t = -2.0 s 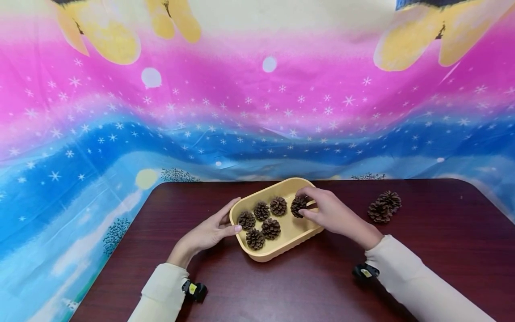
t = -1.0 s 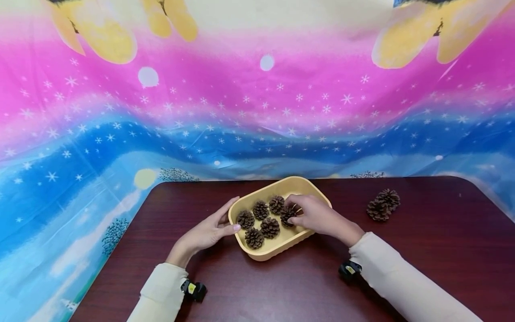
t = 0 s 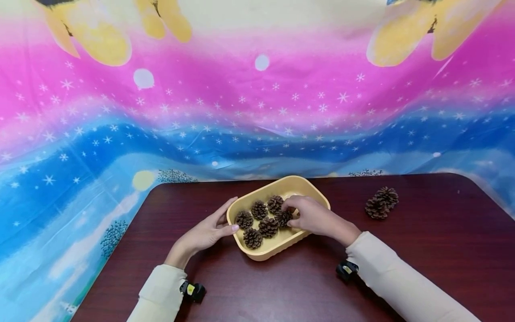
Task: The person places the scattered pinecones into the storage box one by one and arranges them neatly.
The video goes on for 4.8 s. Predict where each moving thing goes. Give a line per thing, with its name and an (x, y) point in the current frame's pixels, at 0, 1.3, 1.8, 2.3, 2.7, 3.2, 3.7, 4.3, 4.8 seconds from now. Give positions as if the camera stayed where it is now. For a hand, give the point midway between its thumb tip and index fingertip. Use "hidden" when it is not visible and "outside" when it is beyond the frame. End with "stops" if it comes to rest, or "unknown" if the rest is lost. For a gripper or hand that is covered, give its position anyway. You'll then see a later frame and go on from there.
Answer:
right hand: (288, 219) (290, 220) (295, 213) (311, 207) (324, 204) (346, 201) (366, 199) (372, 201) (372, 202)

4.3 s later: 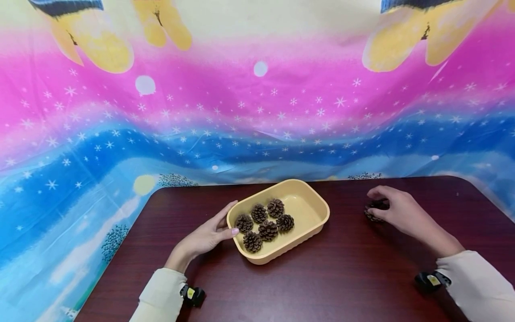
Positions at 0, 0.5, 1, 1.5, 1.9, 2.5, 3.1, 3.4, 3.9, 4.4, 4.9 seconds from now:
brown pinecone: (375, 210) (374, 211) (372, 213) (372, 212) (372, 211) (366, 206) (352, 201) (346, 199) (337, 198) (325, 197) (307, 195)
right hand: (370, 204) (371, 205) (370, 205) (371, 208) (371, 210) (362, 204) (348, 198) (342, 196) (333, 195) (321, 194) (304, 194)

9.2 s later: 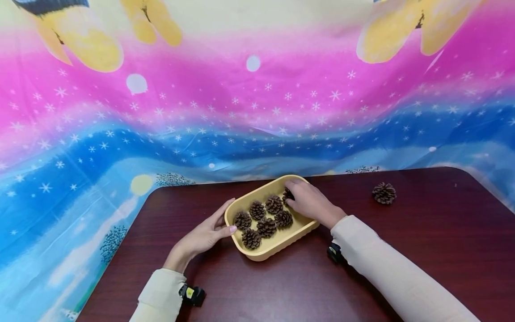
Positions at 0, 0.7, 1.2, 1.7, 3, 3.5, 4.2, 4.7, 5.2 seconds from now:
brown pinecone: (384, 193) (384, 193) (384, 193) (384, 193) (384, 193) (384, 193) (384, 191) (380, 189) (366, 184)
right hand: (287, 193) (288, 192) (287, 193) (292, 190) (353, 180) (377, 186) (386, 188) (381, 186) (366, 182)

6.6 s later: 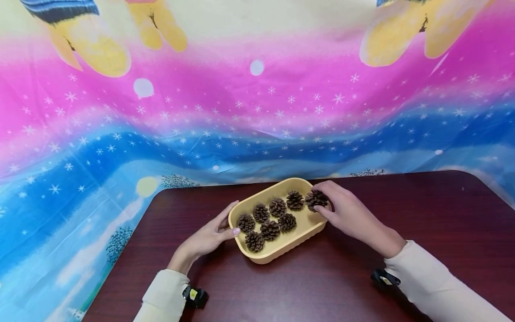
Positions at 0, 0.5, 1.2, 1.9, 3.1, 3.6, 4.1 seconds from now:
brown pinecone: (316, 200) (306, 204) (303, 211) stops
right hand: (316, 198) (306, 202) (303, 206) (303, 211) (302, 207) (310, 202) (332, 196)

